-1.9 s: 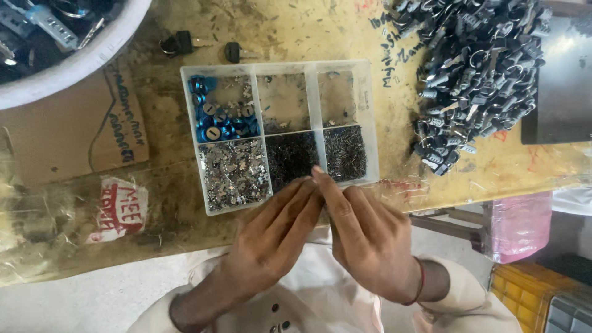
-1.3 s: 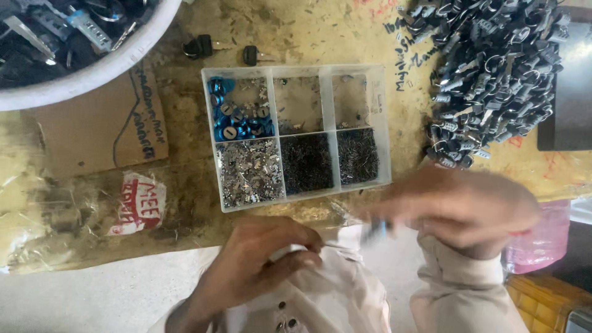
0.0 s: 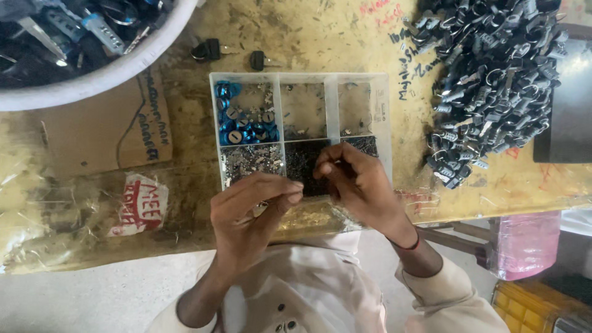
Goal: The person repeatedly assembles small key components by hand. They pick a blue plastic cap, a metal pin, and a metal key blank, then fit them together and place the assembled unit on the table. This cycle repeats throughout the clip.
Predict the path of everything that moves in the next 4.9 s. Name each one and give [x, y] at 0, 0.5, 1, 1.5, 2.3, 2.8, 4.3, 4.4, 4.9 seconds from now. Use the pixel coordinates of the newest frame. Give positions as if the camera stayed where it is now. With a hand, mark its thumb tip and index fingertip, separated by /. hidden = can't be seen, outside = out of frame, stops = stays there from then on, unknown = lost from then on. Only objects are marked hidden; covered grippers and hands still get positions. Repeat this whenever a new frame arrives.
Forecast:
small metal lock cylinder: hidden [322, 180] [322, 184] [313, 183] [313, 196] [317, 196] [313, 198] [319, 202] [325, 203]
left hand: [294, 193]/[295, 182] [314, 185]/[313, 170] [313, 191]/[315, 176] [308, 183]/[309, 170] [309, 203]/[309, 192] [312, 203]/[317, 190] [307, 203]/[309, 195] [312, 201]/[315, 192] [316, 208]/[320, 200]
right hand: [325, 166]/[320, 168] [330, 173]/[317, 180] [331, 180]/[318, 183] [323, 179]/[327, 171] [322, 195]/[318, 185] [326, 191]/[323, 164] [345, 191]/[353, 179] [328, 205]/[338, 195] [327, 208]/[336, 200]

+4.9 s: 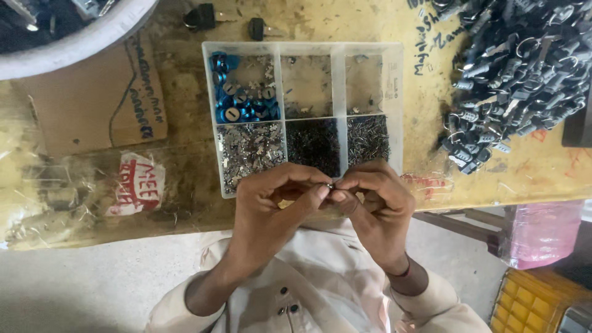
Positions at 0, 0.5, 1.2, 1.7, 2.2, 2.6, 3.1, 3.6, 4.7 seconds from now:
small metal lock cylinder: [330, 186] [335, 197] [328, 215] [325, 214] [334, 222] [331, 201] [326, 210] [324, 210] [334, 189]
left hand: [320, 190]/[325, 182] [325, 201]/[329, 193] [321, 219]/[315, 216] [316, 222]/[305, 216] [327, 219]/[333, 213] [323, 203]/[325, 192] [322, 213]/[324, 203] [320, 212]/[322, 202] [327, 197]/[331, 187]
right hand: [333, 191]/[343, 182] [343, 195]/[355, 182] [339, 215]/[333, 210] [337, 218]/[330, 208] [340, 221]/[336, 207] outside [447, 20]/[466, 2] [469, 63]/[470, 59] [360, 185]/[361, 168]

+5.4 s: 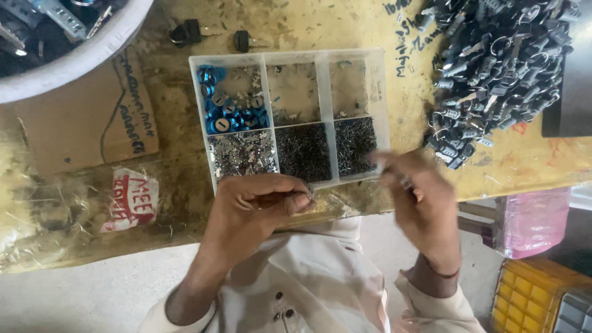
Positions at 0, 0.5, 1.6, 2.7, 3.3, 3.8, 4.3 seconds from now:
small metal lock cylinder: [309, 195] [323, 198] [331, 198] [311, 174] [306, 167] [303, 165] [303, 171]
black-headed keys on a ring: [401, 181] [395, 127] stops
blue slotted cap: hidden hidden hidden hidden hidden [270, 71] [282, 83]
left hand: [301, 203]/[306, 192] [314, 205]/[319, 192] [316, 206]/[319, 205] [311, 182]/[306, 165] [292, 173]/[298, 167] [293, 175]/[298, 168] [292, 181]/[295, 178]
right hand: [388, 179]/[383, 160] [346, 206]/[341, 175] [345, 195]/[331, 183] [316, 199]/[309, 160] [267, 98]/[266, 83] [278, 74]/[268, 65] [290, 99]/[284, 65]

